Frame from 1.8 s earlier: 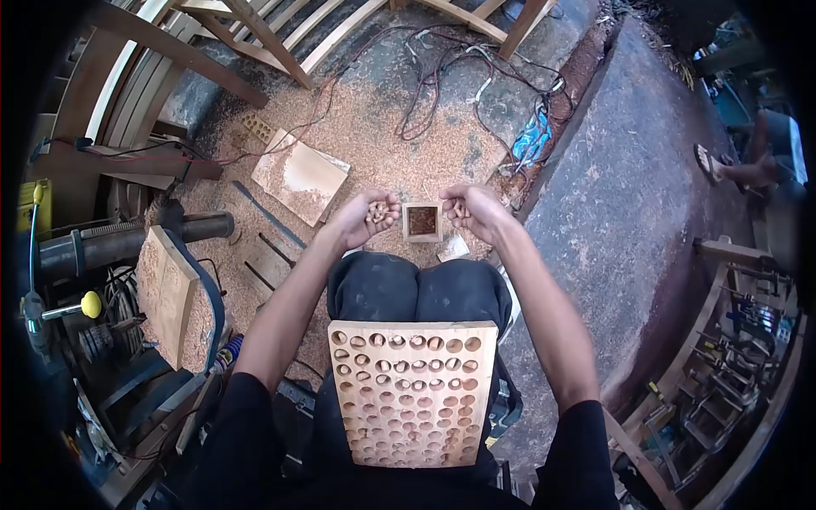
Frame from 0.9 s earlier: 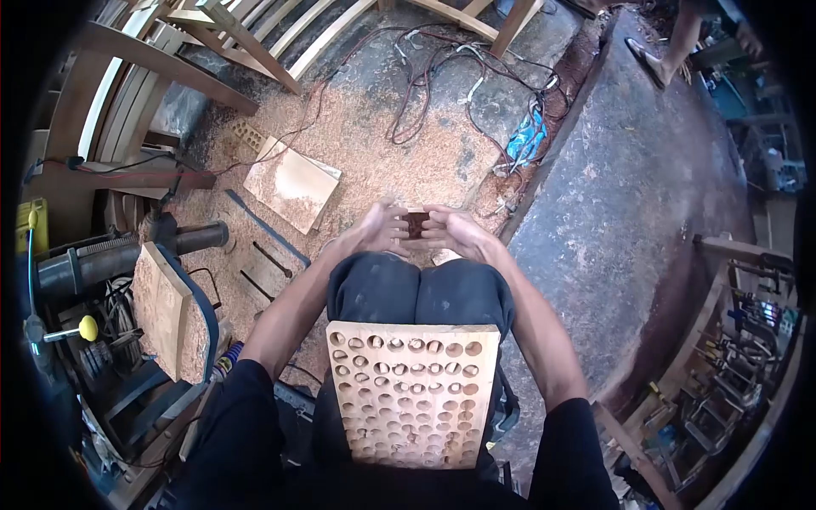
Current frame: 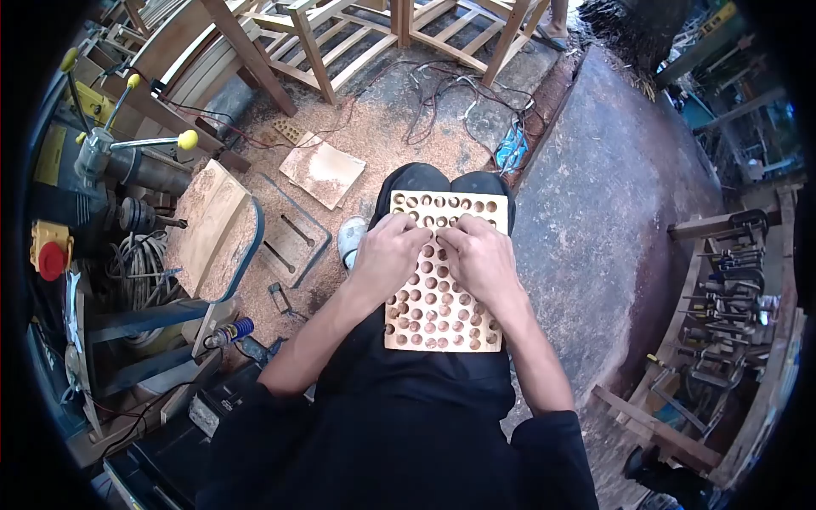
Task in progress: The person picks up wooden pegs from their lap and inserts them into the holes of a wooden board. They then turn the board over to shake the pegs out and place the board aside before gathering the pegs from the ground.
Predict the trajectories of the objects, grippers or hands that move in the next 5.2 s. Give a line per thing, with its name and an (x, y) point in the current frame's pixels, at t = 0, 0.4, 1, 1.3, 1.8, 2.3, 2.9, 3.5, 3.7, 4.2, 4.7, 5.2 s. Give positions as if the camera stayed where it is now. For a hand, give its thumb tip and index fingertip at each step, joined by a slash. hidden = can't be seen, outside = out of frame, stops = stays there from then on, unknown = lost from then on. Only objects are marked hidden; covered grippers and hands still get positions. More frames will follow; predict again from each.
wooden board with drilled holes: (445, 273) (448, 272) (447, 273) (448, 275) (452, 274) (456, 275) (463, 275) (460, 274) (463, 273) (481, 293) (469, 316) (455, 298)
left hand: (420, 243)/(426, 237) (422, 232)/(417, 226) (393, 224)/(393, 219) (402, 228)/(401, 222) (404, 219)/(396, 213) (376, 270)/(382, 270) (381, 284)/(388, 274) (371, 252)/(374, 270) (312, 280)/(318, 290) (330, 238)/(329, 237) (333, 224)/(328, 222) (331, 210)/(339, 218)
right hand: (450, 246)/(449, 239) (453, 247)/(454, 237) (454, 232)/(458, 223) (438, 227)/(431, 228) (414, 274)/(414, 270) (413, 303)/(413, 283) (394, 314)/(405, 277) (408, 289)/(405, 277) (449, 270)/(444, 263) (515, 255)/(515, 254) (490, 222)/(491, 221) (428, 227)/(424, 212)

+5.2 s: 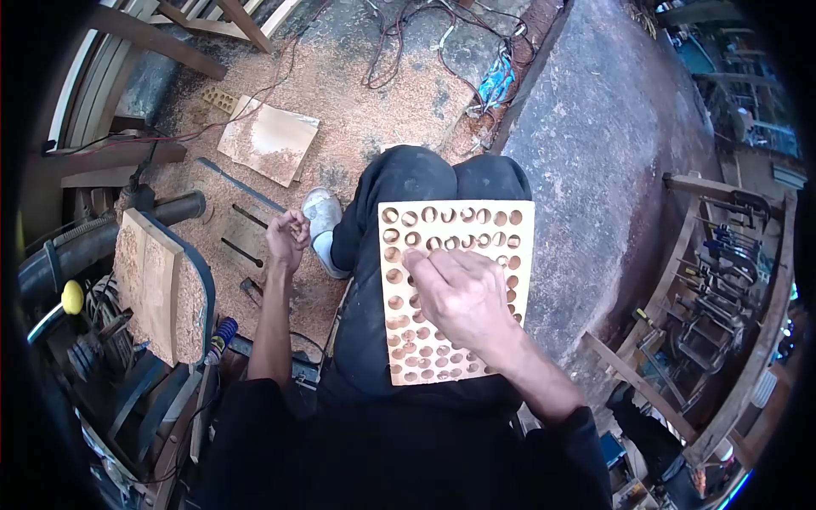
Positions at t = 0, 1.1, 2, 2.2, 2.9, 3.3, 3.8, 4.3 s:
wooden board with drilled holes: (453, 295) (473, 333) (464, 343) stops
handful of wooden pegs: hidden hidden hidden (516, 317) hidden hidden hidden (585, 322)
left hand: (287, 211)/(299, 219) (396, 270)/(386, 267) (404, 285)/(409, 274) (411, 287)/(410, 277) (417, 280)/(407, 273) (411, 307)/(402, 308) (437, 290)/(433, 282) (465, 287)/(454, 277)
right hand: (429, 281)/(423, 264) (494, 311)/(496, 307) (502, 306)/(509, 309) (533, 280)/(505, 316) (500, 312)/(503, 310) (500, 314)/(507, 307) (497, 309)/(504, 308) (604, 294)/(572, 306)

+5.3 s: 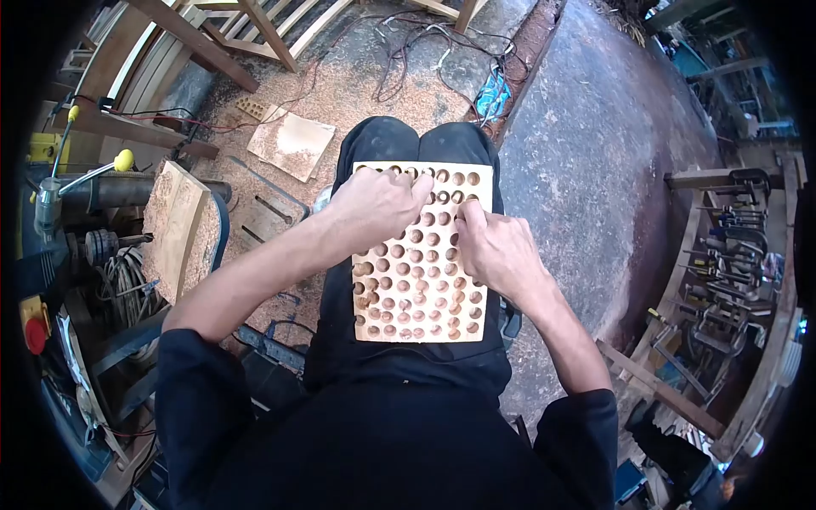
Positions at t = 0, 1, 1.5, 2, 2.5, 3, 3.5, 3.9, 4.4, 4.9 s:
wooden board with drilled holes: (421, 255) (419, 255) (419, 256) (421, 257) (419, 255) (428, 255) (427, 265) (435, 269) stops
left hand: (417, 206)/(405, 192) (413, 204)/(409, 198) (406, 214)/(409, 204) (412, 195)/(402, 189) (405, 172)/(414, 196) (428, 205)/(426, 200) (431, 194)/(418, 194) (422, 185)/(434, 212) (428, 177)/(431, 198) (419, 165)/(406, 192)
right hand: (469, 232)/(474, 220) (481, 214)/(476, 206) (472, 204)/(471, 197) (488, 216)/(492, 209) (479, 201)/(480, 197) (478, 214)/(479, 204) (483, 214)/(484, 202) (492, 209)/(492, 203) (488, 222)/(497, 198) (489, 220)/(493, 197)

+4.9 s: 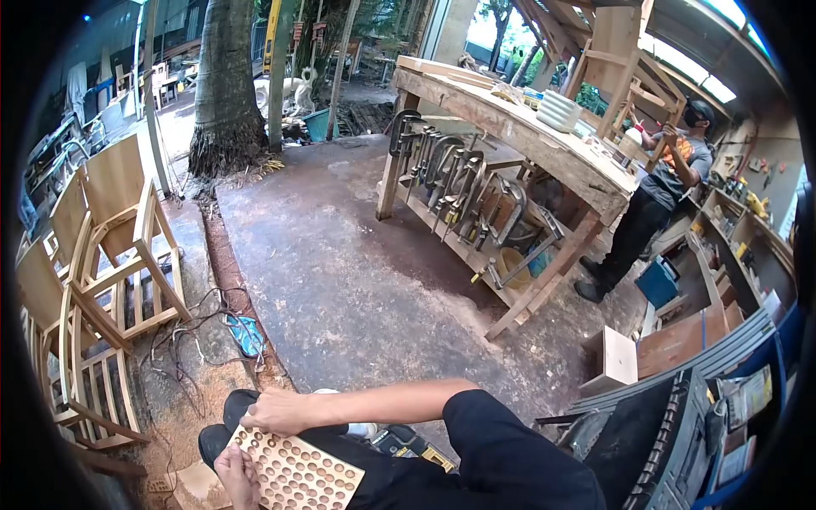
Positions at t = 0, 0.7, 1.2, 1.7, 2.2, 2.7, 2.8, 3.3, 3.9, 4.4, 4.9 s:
wooden board with drilled holes: (291, 472) (293, 468) (292, 466) (290, 467) (293, 467) (275, 472) stops
left hand: (226, 442)/(239, 459) (235, 439)/(245, 453) (253, 437)/(252, 437) (253, 445)/(251, 434) (267, 438)/(262, 432) (247, 436)/(243, 431) (255, 441)/(253, 434) (255, 437)/(252, 434) (251, 440)/(252, 432) (253, 443)/(251, 433) (233, 434)/(229, 431)
right hand: (268, 432)/(256, 421) (269, 430)/(264, 420) (262, 396)/(275, 420) (270, 440)/(266, 434) (280, 437)/(275, 431) (265, 427)/(261, 424) (264, 425)/(260, 422) (268, 420)/(266, 416) (261, 423)/(261, 421) (261, 425)/(259, 422) (258, 435)/(255, 432)

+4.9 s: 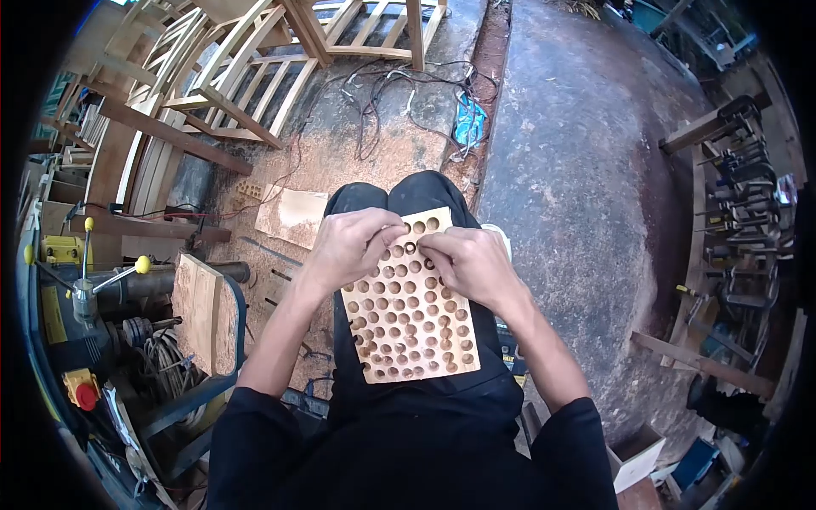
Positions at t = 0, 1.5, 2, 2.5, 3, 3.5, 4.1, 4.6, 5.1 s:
wooden board with drilled holes: (407, 302) (396, 308) (395, 307) (399, 315) (401, 328) (399, 322) (398, 323) (396, 324) (398, 329)
handful of wooden pegs: hidden hidden hidden hidden hidden hidden (313, 313) (336, 288) hidden
left hand: (401, 230)/(398, 222) (378, 233)/(378, 226) (379, 240)/(384, 230) (379, 245)/(376, 241) (379, 261)/(376, 254) (358, 314)/(356, 305) (300, 294)/(314, 304) (357, 272)/(364, 269) (385, 260)/(386, 253)
right hand: (429, 251)/(428, 244) (402, 233)/(409, 226) (411, 228)/(405, 221) (410, 237)/(411, 235) (411, 256)/(410, 251) (403, 245)/(405, 245) (415, 259)/(413, 247) (412, 259)/(411, 243) (415, 264)/(412, 255)

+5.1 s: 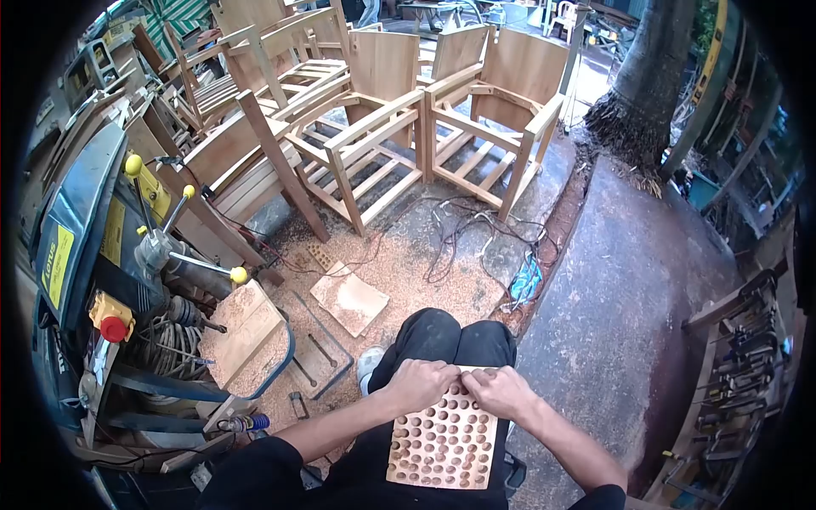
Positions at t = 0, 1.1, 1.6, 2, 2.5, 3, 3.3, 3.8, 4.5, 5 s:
handful of wooden pegs: hidden hidden (407, 356) (387, 367) hidden hidden hidden hidden hidden hidden
handful of wooden pegs: hidden hidden (485, 449) hidden hidden hidden hidden (488, 404) (477, 411) hidden
left hand: (453, 378)/(454, 373) (447, 373)/(450, 364) (415, 340)/(420, 353) (415, 366)/(416, 366) (429, 368)/(428, 365) (426, 371)/(429, 365) (430, 369)/(428, 368) (434, 363)/(432, 361) (437, 368)/(434, 357) (432, 374)/(432, 367)
right hand: (473, 389)/(473, 382) (394, 473)/(389, 487) (493, 419)/(469, 446) (451, 377)/(448, 363) (448, 378)/(452, 374) (447, 378)/(451, 376) (445, 374)/(451, 373) (489, 377)/(475, 396) (473, 386)/(462, 401) (444, 391)/(443, 386)

